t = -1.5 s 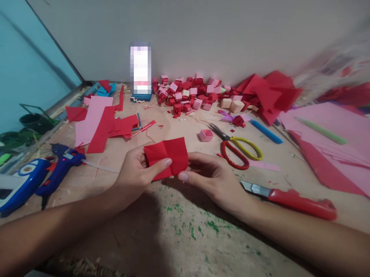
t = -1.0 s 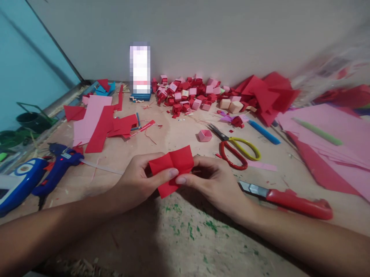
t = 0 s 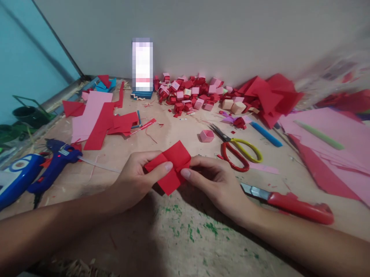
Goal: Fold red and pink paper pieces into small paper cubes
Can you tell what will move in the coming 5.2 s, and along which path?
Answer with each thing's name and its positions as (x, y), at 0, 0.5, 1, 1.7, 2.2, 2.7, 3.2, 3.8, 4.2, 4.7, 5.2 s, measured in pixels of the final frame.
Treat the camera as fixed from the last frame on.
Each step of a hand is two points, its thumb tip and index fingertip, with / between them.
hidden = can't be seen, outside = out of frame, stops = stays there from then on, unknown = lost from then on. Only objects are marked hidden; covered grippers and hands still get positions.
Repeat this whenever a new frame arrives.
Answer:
creased red paper square: (169, 165) (170, 167) (169, 167) (169, 167) (170, 170) (168, 162) (164, 159) (170, 166) (173, 166) stops
left hand: (173, 162)/(172, 173) (173, 167)/(167, 177) (174, 168)/(171, 177) (174, 170)/(170, 177) (175, 172)/(171, 183) (171, 165)/(168, 175) (168, 161)/(165, 175) (174, 168)/(171, 176) (176, 168)/(176, 169) (178, 170)/(178, 166) (174, 170)/(175, 170)
right hand: (178, 171)/(179, 175) (177, 170)/(180, 177) (177, 171)/(178, 176) (179, 167)/(182, 176) (183, 166)/(194, 185) (177, 171)/(178, 182) (174, 174)/(178, 183) (179, 168)/(181, 177) (196, 154)/(194, 180) (197, 158)/(195, 177) (185, 158)/(181, 164)

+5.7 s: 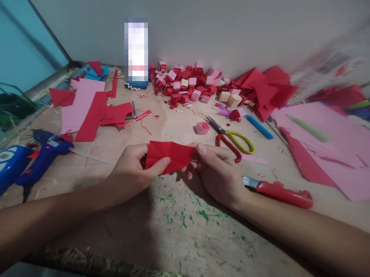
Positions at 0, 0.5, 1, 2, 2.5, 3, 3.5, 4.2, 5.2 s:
creased red paper square: (170, 155) (167, 158) (167, 160) (167, 161) (165, 156) (167, 158) (166, 160) (162, 158) (164, 154)
left hand: (170, 157)/(172, 158) (170, 160)/(173, 162) (168, 162)/(165, 173) (170, 164)/(169, 174) (169, 159)/(173, 161) (172, 163)/(175, 167) (170, 163)/(171, 172) (167, 159)/(167, 166) (171, 157)/(170, 164)
right hand: (195, 144)/(193, 169) (180, 160)/(175, 157) (172, 166)/(174, 161) (171, 172)/(179, 172) (174, 170)/(177, 173) (169, 172)/(178, 177) (166, 173)/(178, 180) (172, 165)/(174, 173) (174, 161)/(173, 167)

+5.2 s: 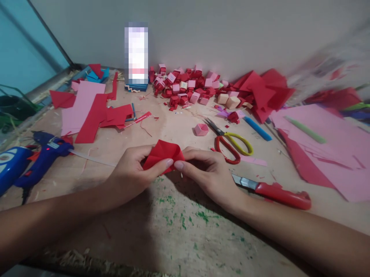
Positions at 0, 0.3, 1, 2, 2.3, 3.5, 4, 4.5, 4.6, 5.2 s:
left hand: (171, 158)/(170, 165) (169, 158)/(169, 165) (170, 154)/(167, 164) (172, 163)/(164, 175) (173, 164)/(165, 175) (172, 163)/(164, 173) (173, 166)/(160, 176) (170, 160)/(169, 169) (171, 159)/(171, 167) (171, 159)/(170, 166)
right hand: (173, 163)/(173, 169) (172, 165)/(172, 170) (179, 157)/(179, 171) (175, 155)/(179, 165) (174, 156)/(179, 165) (177, 156)/(176, 167) (177, 158)/(178, 170) (172, 163)/(173, 167) (172, 163)/(172, 168) (167, 169)/(171, 176)

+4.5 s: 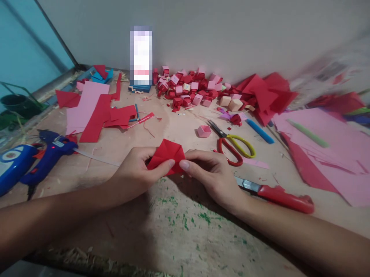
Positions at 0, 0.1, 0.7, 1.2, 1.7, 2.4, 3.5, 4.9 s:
creased red paper square: (168, 155) (167, 155) (168, 154) (178, 147) (173, 146) (185, 154) (177, 150) (169, 151)
left hand: (173, 161)/(171, 170) (174, 160)/(173, 168) (174, 160)/(173, 167) (174, 162)/(172, 140) (175, 164)/(169, 131) (169, 152)/(162, 131) (177, 163)/(177, 168) (162, 154)/(164, 164)
right hand: (176, 164)/(176, 168) (175, 164)/(175, 169) (170, 170)/(173, 177) (175, 162)/(180, 172) (186, 158)/(182, 152) (173, 165)/(176, 169) (183, 155)/(181, 171) (194, 154)/(187, 175)

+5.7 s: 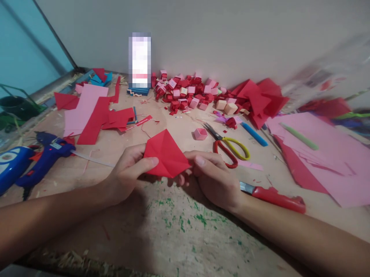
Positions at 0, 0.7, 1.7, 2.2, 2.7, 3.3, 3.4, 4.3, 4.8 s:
creased red paper square: (166, 155) (159, 151) (162, 155) (167, 151) (170, 143) (199, 120) (207, 117) (203, 13) (156, 44)
left hand: (161, 158)/(163, 164) (154, 155)/(155, 163) unknown
right hand: (192, 159)/(179, 165) (180, 169)/(173, 158) (174, 176)/(168, 169) (176, 165)/(178, 138) (177, 163)/(169, 162) (214, 127)/(205, 136) (220, 124)/(210, 136) (266, 102)/(238, 113) (306, 107)/(272, 116)

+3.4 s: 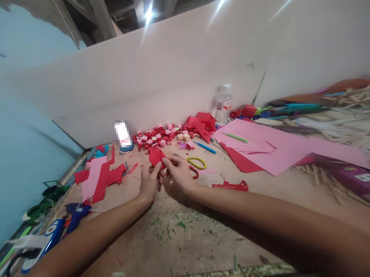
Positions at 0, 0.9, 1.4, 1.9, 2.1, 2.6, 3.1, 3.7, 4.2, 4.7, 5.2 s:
creased red paper square: (156, 157) (138, 119) (123, 136) (147, 174) (151, 181) (152, 187) (153, 190) (153, 190) (151, 190) stops
left hand: (161, 163)/(160, 171) (139, 126)/(138, 126) (127, 139)/(125, 137) (147, 179)/(146, 187) (151, 187)/(151, 196) (155, 193)/(155, 203) (158, 199)/(159, 207) (156, 196)/(158, 202) (155, 197)/(155, 203) (153, 193)/(153, 200) (153, 193)/(153, 201)
right hand: (161, 159)/(162, 166) (171, 145)/(171, 149) (177, 145)/(177, 148) (158, 177)/(158, 180) (158, 183)/(159, 195) (154, 191)/(155, 198) (152, 193)/(158, 202) (153, 194)/(158, 202) (156, 192)/(158, 200) (156, 195)/(157, 201) (156, 197)/(159, 205)

